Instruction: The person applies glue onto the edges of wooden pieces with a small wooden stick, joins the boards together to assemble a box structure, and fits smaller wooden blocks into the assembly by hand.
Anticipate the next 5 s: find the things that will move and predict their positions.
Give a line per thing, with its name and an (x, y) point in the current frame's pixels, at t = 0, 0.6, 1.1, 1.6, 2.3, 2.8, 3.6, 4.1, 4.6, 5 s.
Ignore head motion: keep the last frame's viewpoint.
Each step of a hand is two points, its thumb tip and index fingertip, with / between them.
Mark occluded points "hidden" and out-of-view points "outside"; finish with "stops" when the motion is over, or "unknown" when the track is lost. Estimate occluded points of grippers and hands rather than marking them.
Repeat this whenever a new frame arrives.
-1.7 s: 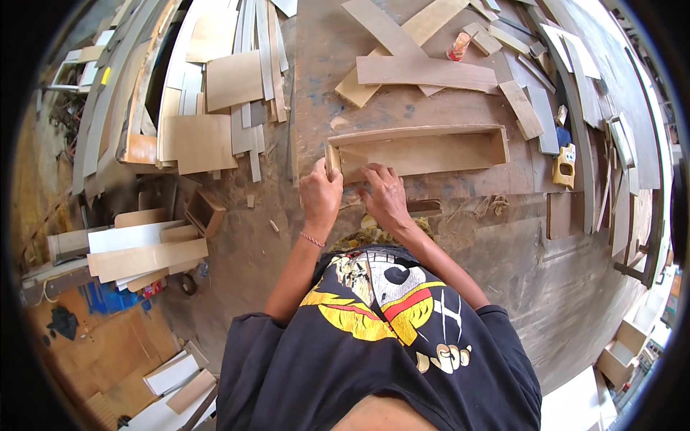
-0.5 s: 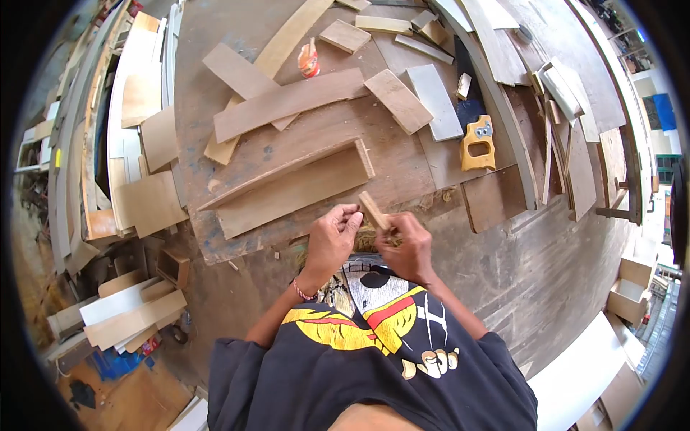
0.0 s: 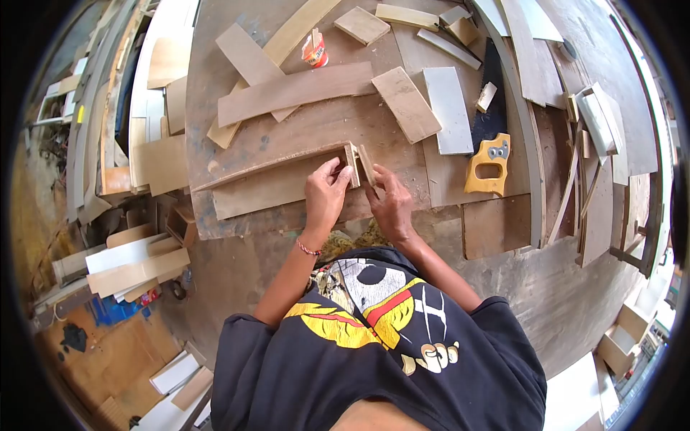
small square plywood block: (367, 167) (364, 166) (405, 153) (453, 113) (458, 118) stops
brown square wood block: (464, 31) (464, 31) (464, 31) (464, 31) (464, 31) (459, 28) (471, 60) stops
tan square plywood block: hidden hidden (574, 107) (574, 107) (574, 107) (574, 107) (574, 107) (575, 105) (561, 111) (544, 120)
pale square plywood block: hidden hidden (568, 108) (568, 108) (568, 108) (568, 108) (568, 108) (564, 102) (539, 115) (512, 129)
left hand: (349, 167)/(341, 159) (357, 171)/(349, 165) (354, 179)/(345, 161) (420, 159)/(415, 139) (441, 93)/(423, 75) (451, 78)/(433, 62) (541, 101)/(536, 89) (570, 106)/(562, 104) (570, 92)/(563, 76) (581, 127)/(581, 118)
right hand: (370, 184)/(377, 177) (368, 201)/(376, 145) (396, 185)/(417, 129) (444, 131)/(472, 98) (465, 79)/(473, 70) (459, 36)/(479, 22) (563, 98)/(574, 95) (569, 115)/(578, 112) (544, 129)/(559, 117) (571, 135)/(583, 133)

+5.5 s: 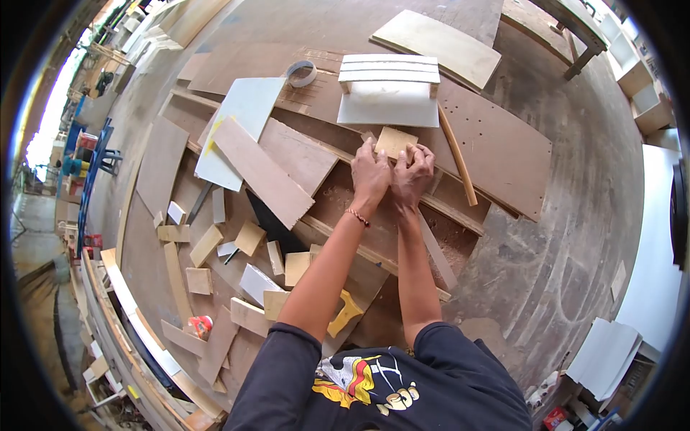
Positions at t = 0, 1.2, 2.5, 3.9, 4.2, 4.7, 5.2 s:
tan square plywood block: (299, 267) (274, 293) (264, 381) stops
thick light wood block: (395, 143) (249, 299) stops
left hand: (383, 151)/(367, 139) (246, 314)/(245, 310) (267, 384)/(267, 379) (267, 379)/(264, 374) stops
right hand: (403, 153)/(410, 147) (304, 298)/(279, 263) (284, 383)/(281, 379) (285, 376)/(255, 359) (282, 376)/(251, 358) (283, 378)/(253, 367) (283, 376)/(253, 365)

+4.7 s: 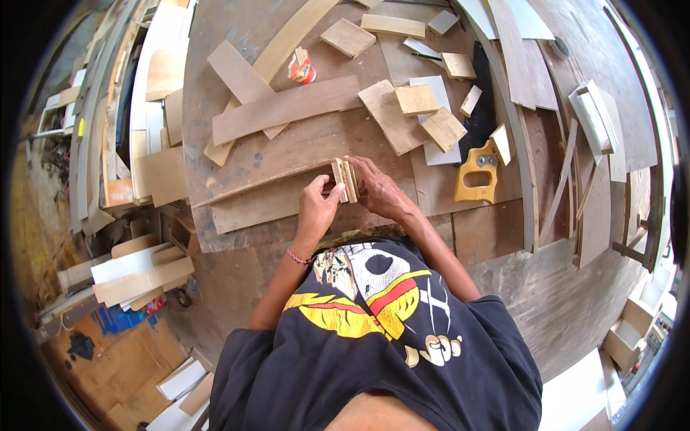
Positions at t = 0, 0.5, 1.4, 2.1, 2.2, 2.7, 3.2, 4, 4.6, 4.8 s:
tan square plywood block: (350, 181) (349, 180) (347, 179) (348, 177) (350, 178) (324, 206) (329, 183) (328, 184) (313, 192) (316, 190)
left hand: (342, 186)/(336, 180) (340, 185)/(338, 181) (341, 183)/(337, 180) (338, 185)/(336, 181) (334, 185)/(333, 180) (327, 215)/(318, 204) (326, 186)/(320, 190) (330, 184)/(329, 180) (306, 195)/(306, 193) (308, 195)/(304, 195)
right hand: (360, 198)/(347, 158) (362, 196)/(348, 156) (357, 195)/(348, 151) (355, 201)/(346, 151) (355, 201)/(349, 152) (333, 232)/(308, 184) (343, 218)/(355, 162) (347, 203)/(347, 163) (345, 210)/(347, 164) (345, 211)/(349, 163)

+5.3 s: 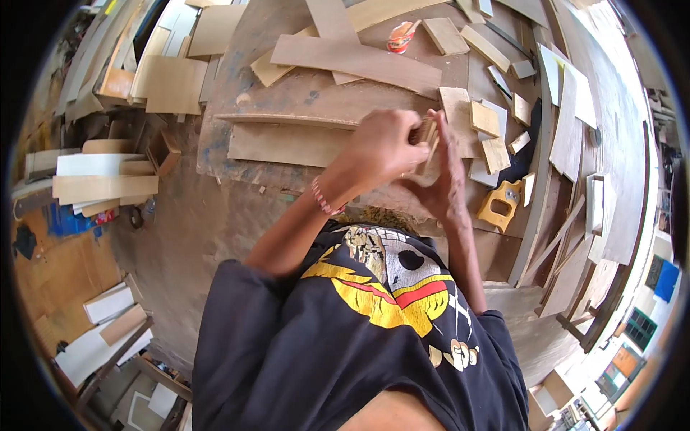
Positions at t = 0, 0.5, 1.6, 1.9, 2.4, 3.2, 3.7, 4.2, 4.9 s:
pale square plywood block: (528, 189) (528, 189) (528, 189) (532, 184) (525, 179) (439, 158) (407, 154) (404, 152) (431, 170)
left hand: (419, 141)/(408, 133) (380, 137)/(388, 126) (452, 152)/(460, 129) (484, 150)/(479, 142) (524, 180)/(525, 165) (405, 131)/(401, 123) (399, 159)/(392, 149) (405, 162)/(391, 150) (425, 177)/(421, 152)
right hand: (393, 181)/(441, 113) (392, 179)/(426, 145) (443, 184)/(453, 154) (519, 184)/(533, 178) (521, 180)/(543, 189) (450, 176)/(457, 177) (408, 172)/(417, 166) (409, 171)/(414, 164) (451, 181)/(448, 181)

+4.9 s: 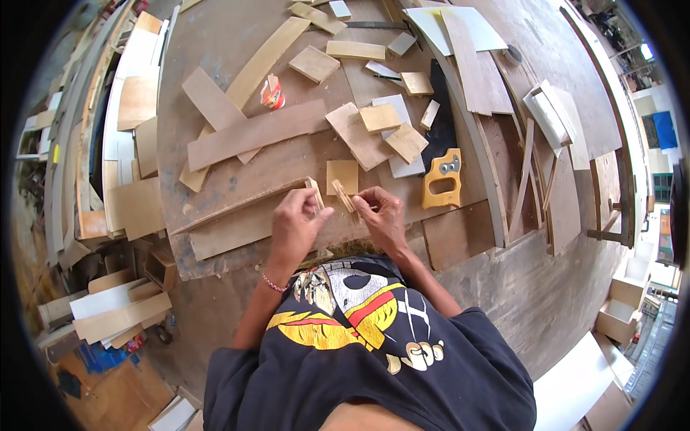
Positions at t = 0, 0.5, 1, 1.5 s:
pale square plywood block: (344, 196) (374, 202) (380, 172) (358, 134)
left hand: (327, 210)/(314, 191) (371, 209)/(365, 188) (369, 175)/(360, 159) (339, 133)/(335, 131)
right hand: (355, 199)/(356, 199) (377, 201)/(378, 196) (386, 170)/(382, 155) (413, 143)/(424, 126)

